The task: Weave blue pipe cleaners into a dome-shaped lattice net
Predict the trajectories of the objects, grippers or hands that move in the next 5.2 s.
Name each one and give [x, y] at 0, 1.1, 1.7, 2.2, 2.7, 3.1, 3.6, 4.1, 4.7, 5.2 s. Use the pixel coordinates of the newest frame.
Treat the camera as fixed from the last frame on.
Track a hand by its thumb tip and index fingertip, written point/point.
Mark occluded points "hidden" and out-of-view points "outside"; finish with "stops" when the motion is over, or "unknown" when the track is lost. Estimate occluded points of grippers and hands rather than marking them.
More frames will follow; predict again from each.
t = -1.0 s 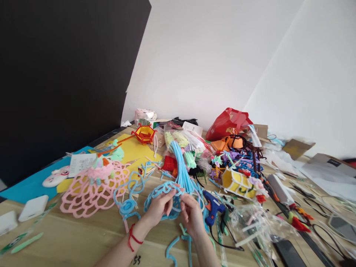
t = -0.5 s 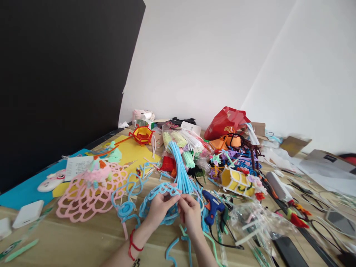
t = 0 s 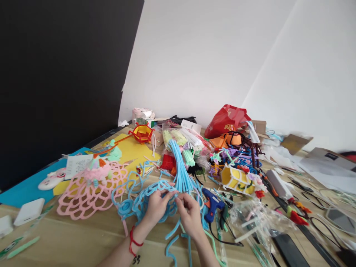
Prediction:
blue pipe cleaner lattice dome: [155, 194] [154, 195] [157, 194] [158, 194] [161, 193] [162, 194] [160, 194] [162, 193] [160, 191] [158, 192]
left hand: [176, 191]/[176, 187] [177, 193]/[174, 187] [177, 194]/[175, 186] [176, 191]/[173, 182] [179, 196]/[177, 191] [179, 195]/[180, 189] [175, 193]/[176, 190] [176, 197]/[178, 196] [176, 205]/[182, 209] [173, 199]/[175, 209]
right hand: [177, 199]/[177, 207] [189, 195]/[186, 187] [189, 188]/[185, 189] [189, 191]/[190, 182] [191, 191]/[185, 193] [188, 190]/[183, 192] [181, 194]/[180, 195] [183, 191]/[185, 188] [185, 194]/[188, 197] [178, 194]/[174, 191]

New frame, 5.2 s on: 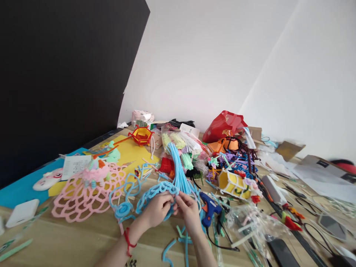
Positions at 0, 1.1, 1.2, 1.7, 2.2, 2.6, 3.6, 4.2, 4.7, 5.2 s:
blue pipe cleaner lattice dome: [157, 194] [163, 197] [163, 197] [163, 195] [163, 196] [163, 197] [154, 199] [156, 198] [154, 198] [168, 187]
left hand: [172, 202]/[174, 212] [171, 191]/[172, 200] [171, 191]/[171, 199] [173, 194]/[172, 199] [171, 192]/[170, 196] unknown
right hand: [177, 197]/[173, 194] [172, 203]/[172, 198] [171, 204]/[172, 196] [170, 205]/[174, 196] [174, 198]/[171, 203] [176, 198]/[172, 201] [168, 205]/[163, 207] [171, 200]/[168, 209] [166, 206]/[164, 220] [185, 192]/[183, 192]

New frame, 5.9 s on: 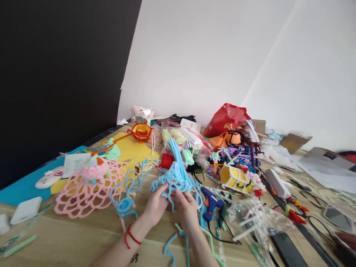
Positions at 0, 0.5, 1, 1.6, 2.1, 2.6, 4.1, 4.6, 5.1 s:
left hand: [169, 184]/[173, 182] [172, 187]/[173, 188] [163, 179]/[166, 178] [163, 179]/[168, 178] [172, 189]/[171, 184] [172, 189]/[170, 183] [172, 193]/[175, 194] [172, 194]/[175, 197] [167, 191]/[168, 195]
right hand: [178, 191]/[176, 191] [171, 194]/[169, 196] [172, 202]/[173, 193] [172, 201]/[170, 198] [173, 201]/[171, 200] [172, 205]/[172, 203] [184, 186]/[178, 200] [181, 189]/[178, 204] [182, 188]/[176, 187]

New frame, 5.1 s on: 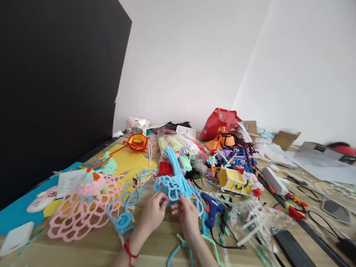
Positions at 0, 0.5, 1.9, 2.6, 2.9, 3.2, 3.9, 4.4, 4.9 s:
blue pipe cleaner lattice dome: [169, 187] [168, 188] [162, 190] [159, 189] [158, 190] [158, 191] [160, 193] [160, 197] [158, 197]
left hand: [167, 200]/[168, 204] [164, 201]/[166, 204] [172, 197]/[171, 202] [173, 201]/[172, 195] [173, 199]/[172, 197] [172, 199]/[172, 197] [174, 200]/[172, 198] [176, 208]/[179, 207] [170, 202]/[172, 205]
right hand: [182, 196]/[176, 195] [179, 196]/[172, 196] [176, 199]/[176, 210] [175, 199]/[175, 207] [173, 206]/[171, 211] [173, 208]/[172, 215] [178, 200]/[178, 211] [178, 205]/[181, 213] [176, 201]/[176, 200]

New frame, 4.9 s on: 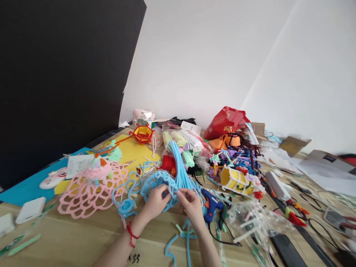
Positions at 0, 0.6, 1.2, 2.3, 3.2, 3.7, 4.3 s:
blue pipe cleaner lattice dome: [160, 188] [160, 186] [167, 189] [159, 185] [159, 186] [154, 183] [154, 183]
left hand: [171, 194]/[172, 197] [172, 195]/[170, 202] [175, 202]/[170, 209] [173, 197]/[168, 212] [175, 199]/[178, 200] [174, 196]/[180, 191] [167, 205]/[179, 186]
right hand: [177, 193]/[177, 193] [178, 196]/[177, 192] [183, 190]/[185, 201] [177, 194]/[176, 198] [188, 189]/[186, 189] [180, 192]/[180, 196] [183, 189]/[181, 192]

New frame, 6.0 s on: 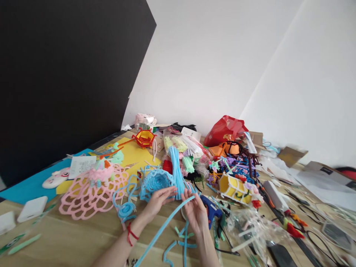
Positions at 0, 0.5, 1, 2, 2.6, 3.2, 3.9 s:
single blue pipe cleaner: [162, 228] [182, 232] [179, 234] [178, 233] [151, 231] [184, 236] [168, 230]
left hand: [172, 191]/[176, 188] [175, 197]/[173, 194] [176, 200]/[177, 204] [175, 195]/[177, 200] [176, 193]/[175, 202] [176, 196]/[174, 205] [174, 195]/[176, 200]
right hand: [196, 194]/[193, 194] [177, 200]/[176, 196] [177, 196]/[176, 202] [174, 201]/[170, 203] [170, 203]/[169, 207] [175, 200]/[172, 205] [173, 205]/[171, 200]

